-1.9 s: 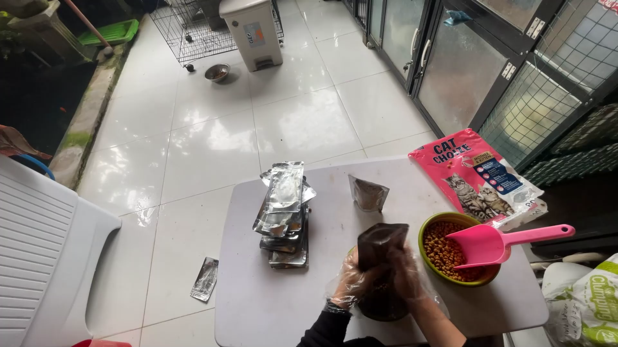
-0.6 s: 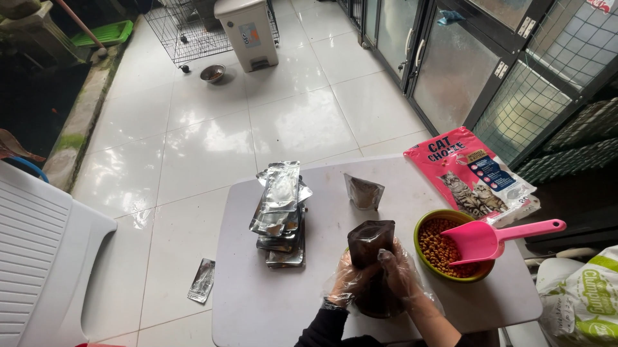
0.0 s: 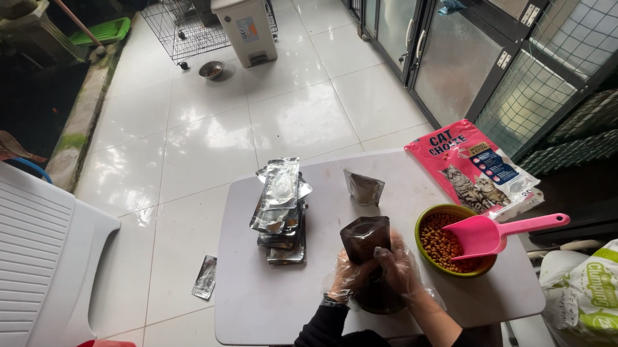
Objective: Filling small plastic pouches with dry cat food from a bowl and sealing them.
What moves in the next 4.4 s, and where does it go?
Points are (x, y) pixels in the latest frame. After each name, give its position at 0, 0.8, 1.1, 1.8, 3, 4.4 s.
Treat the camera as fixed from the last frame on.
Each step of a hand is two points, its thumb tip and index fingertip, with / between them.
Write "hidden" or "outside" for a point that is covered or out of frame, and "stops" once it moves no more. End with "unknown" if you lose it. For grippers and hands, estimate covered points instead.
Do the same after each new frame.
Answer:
right hand: (381, 249)/(380, 232) (374, 246)/(374, 238) (386, 242)/(391, 222) (399, 242)/(399, 224) (372, 247)/(373, 240) (385, 241)/(376, 234)

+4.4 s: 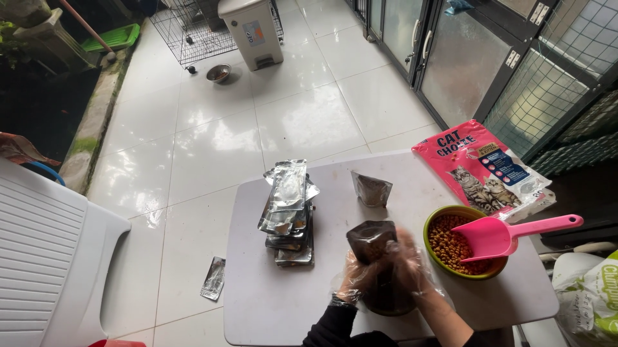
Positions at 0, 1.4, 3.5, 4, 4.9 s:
left hand: (391, 257)/(381, 234) (396, 263)/(387, 237) (387, 255)/(383, 247) (383, 253)/(381, 242) (377, 248)/(378, 239)
right hand: (392, 242)/(383, 235) (396, 249)/(387, 226) (382, 255)/(383, 244) (382, 256)/(378, 243) (388, 244)/(384, 256)

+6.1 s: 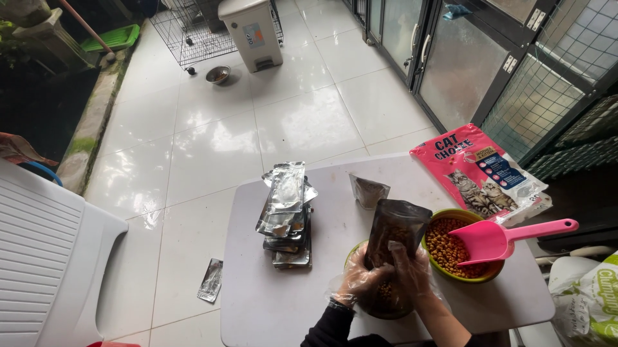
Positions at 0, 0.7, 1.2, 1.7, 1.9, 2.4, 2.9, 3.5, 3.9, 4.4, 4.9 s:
dark translucent pouch of cat food: (395, 238) (388, 235) (385, 240) (381, 236) (381, 235) (383, 236) (383, 238) (376, 240) (383, 244) stops
left hand: (389, 264)/(386, 246) (389, 258)/(385, 250) (385, 253)/(383, 250) (382, 249)/(379, 244) (382, 249)/(381, 245) (380, 253)/(380, 244) (388, 257)/(385, 245) (389, 260)/(386, 245) stops

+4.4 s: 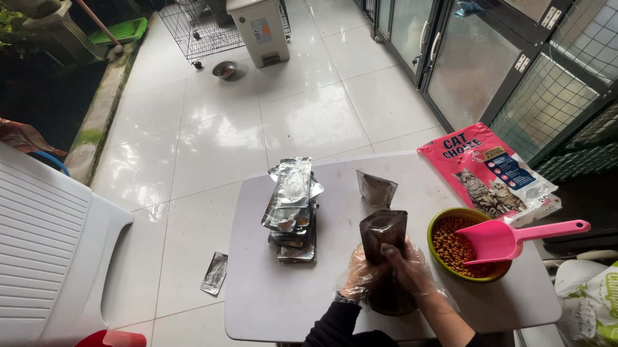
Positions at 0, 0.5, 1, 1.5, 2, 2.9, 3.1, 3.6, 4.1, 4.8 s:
left hand: (397, 257)/(389, 240) (396, 259)/(391, 238) (400, 268)/(394, 242) (396, 261)/(389, 243) (392, 260)/(388, 246) (393, 261)/(393, 246) (398, 263)/(396, 256) (398, 261)/(394, 256) (399, 258)/(396, 242) (397, 259)/(394, 241)
right hand: (388, 247)/(389, 242) (394, 243)/(391, 233) (408, 242)/(409, 225) (400, 247)/(400, 225) (396, 246)/(398, 227) (406, 244)/(412, 224) (395, 247)/(393, 240) (390, 248)/(387, 237) (387, 251)/(389, 237) (400, 244)/(400, 233)

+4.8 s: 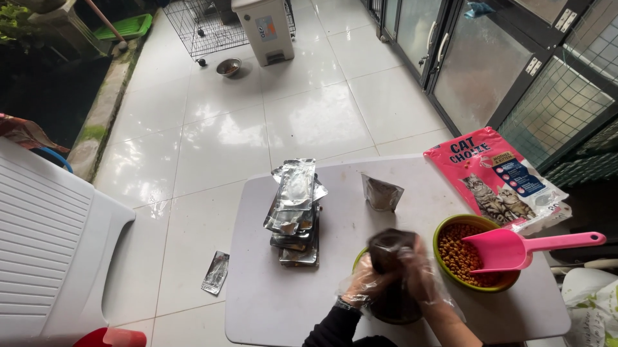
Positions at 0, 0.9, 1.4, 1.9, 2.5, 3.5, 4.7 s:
dark translucent pouch of cat food: (391, 254) (387, 255) (387, 255) (389, 257) (393, 257) (384, 253) (389, 238)
left hand: (401, 268)/(398, 249) (399, 271)/(393, 248) (401, 267)/(399, 252) (400, 270)/(397, 249) (400, 275)/(399, 255) (404, 255)/(392, 249) (406, 263)/(391, 250)
right hand: (404, 252)/(404, 240) (395, 252)/(393, 241) (392, 256)/(392, 242) (396, 254)/(398, 232) (398, 257)/(396, 243) (399, 255)/(401, 247) (396, 257)/(394, 255)

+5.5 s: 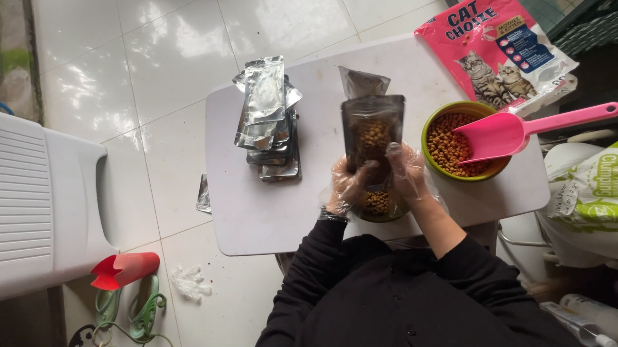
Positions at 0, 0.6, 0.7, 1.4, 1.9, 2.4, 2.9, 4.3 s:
dark translucent pouch of cat food: (373, 138) (377, 144) (378, 144) (378, 150) (382, 150) (383, 151) (382, 166) (371, 166)
left hand: (384, 162)/(375, 159) (376, 155)/(366, 160) (380, 157)/(369, 158) (387, 172)/(379, 159) (391, 168)/(380, 162) (392, 165)/(381, 161) (383, 155)/(374, 155) (359, 143)/(359, 148)
right hand: (380, 152)/(383, 157) (373, 152)/(377, 153) (376, 152)/(381, 157) (402, 146)/(395, 143) (385, 147)/(385, 149) (385, 149)/(390, 155) (385, 148)/(394, 153) (373, 144)/(374, 152)

